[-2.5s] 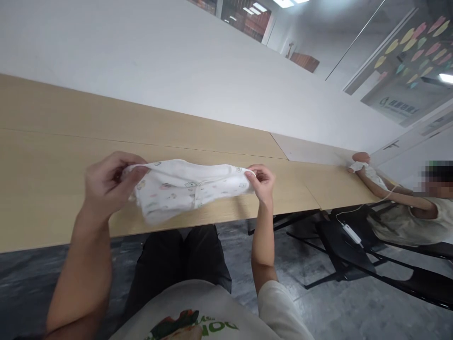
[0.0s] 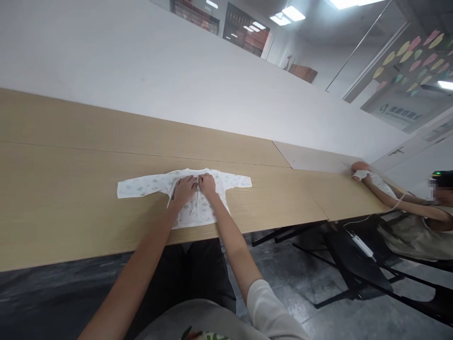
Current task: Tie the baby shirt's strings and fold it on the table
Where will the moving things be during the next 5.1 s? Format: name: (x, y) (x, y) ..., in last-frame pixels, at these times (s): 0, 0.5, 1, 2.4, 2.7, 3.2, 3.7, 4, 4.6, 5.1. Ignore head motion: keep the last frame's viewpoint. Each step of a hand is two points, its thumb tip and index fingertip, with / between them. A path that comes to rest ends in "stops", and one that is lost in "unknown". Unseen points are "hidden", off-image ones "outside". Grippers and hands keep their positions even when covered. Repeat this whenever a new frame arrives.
left hand: (195, 184)/(197, 179) (194, 180)/(195, 180) (194, 179)/(195, 180) (196, 189)/(196, 191) (196, 189)/(195, 192) (197, 186)/(200, 188) (199, 187)/(199, 188) (197, 190)/(196, 192) (196, 202)/(194, 205) (198, 202)/(197, 204)
right hand: (200, 178)/(197, 179) (200, 180)/(197, 178) (201, 179)/(198, 181) (201, 190)/(199, 191) (202, 189)/(200, 191) (203, 188)/(199, 187) (202, 187)/(201, 183) (203, 188)/(203, 189) (201, 204)/(199, 202) (202, 203)/(201, 203)

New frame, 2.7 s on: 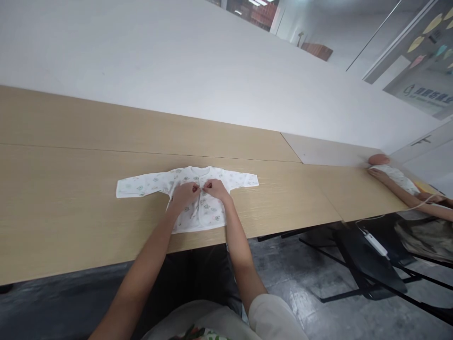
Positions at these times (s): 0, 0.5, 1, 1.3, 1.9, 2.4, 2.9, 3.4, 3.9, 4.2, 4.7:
left hand: (198, 189)/(197, 192) (200, 187)/(202, 188) (202, 188)/(202, 188) (199, 191)/(199, 193) (199, 204)/(197, 207) (200, 205)/(200, 206) (200, 203)/(202, 203) (201, 204)/(201, 205) (194, 193)/(198, 195) (196, 181)/(199, 184) (200, 179)/(200, 175)
right hand: (205, 190)/(203, 191) (206, 188)/(202, 187) (206, 187)/(204, 182) (206, 189)/(206, 190) (205, 205)/(202, 204) (206, 204)/(204, 205) (205, 203)/(202, 201) (207, 202)/(203, 198) (213, 187)/(210, 187) (201, 176)/(199, 179) (207, 178)/(202, 173)

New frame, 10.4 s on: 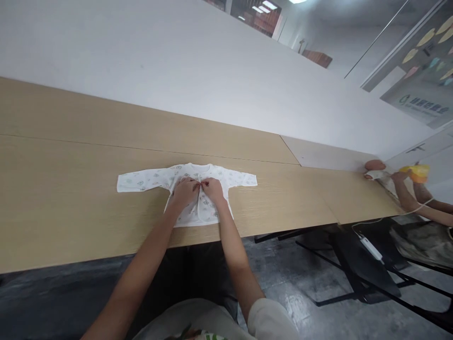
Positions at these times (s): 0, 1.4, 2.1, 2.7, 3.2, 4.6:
left hand: (199, 186)/(200, 188) (200, 184)/(201, 185) (198, 183)/(201, 184) (197, 184)/(199, 182) (198, 183)/(199, 184) (199, 199)/(202, 197)
right hand: (204, 185)/(199, 187) (206, 183)/(202, 187) (203, 185)/(201, 186) (201, 184)/(201, 185) (204, 184)/(201, 185) (202, 194)/(201, 198)

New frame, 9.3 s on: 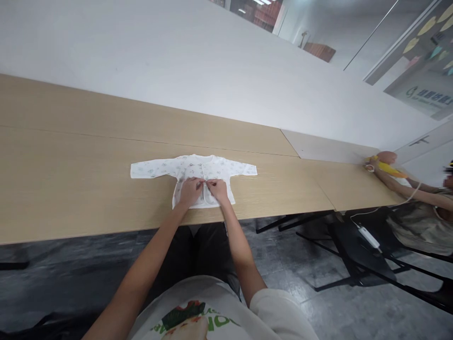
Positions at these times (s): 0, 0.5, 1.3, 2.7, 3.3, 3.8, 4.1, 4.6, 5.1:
white patterned baby shirt: (202, 180) (203, 181) (204, 181) (203, 182) (200, 182) (193, 141) (199, 175) (201, 185) (201, 186)
left hand: (202, 184)/(206, 183) (198, 185)/(203, 180) (201, 173)/(201, 178) (176, 162)/(174, 159) (171, 161)/(170, 158) (147, 133)/(142, 132) (150, 179)/(150, 180) (138, 199)/(147, 196) (137, 198)/(136, 198)
right hand: (207, 183)/(204, 186) (208, 186)/(204, 186) (202, 200)/(205, 200) (228, 165)/(227, 161) (234, 165)/(236, 167) (240, 145)/(244, 147) (239, 183)/(238, 183) (258, 200)/(252, 198) (264, 196)/(262, 194)

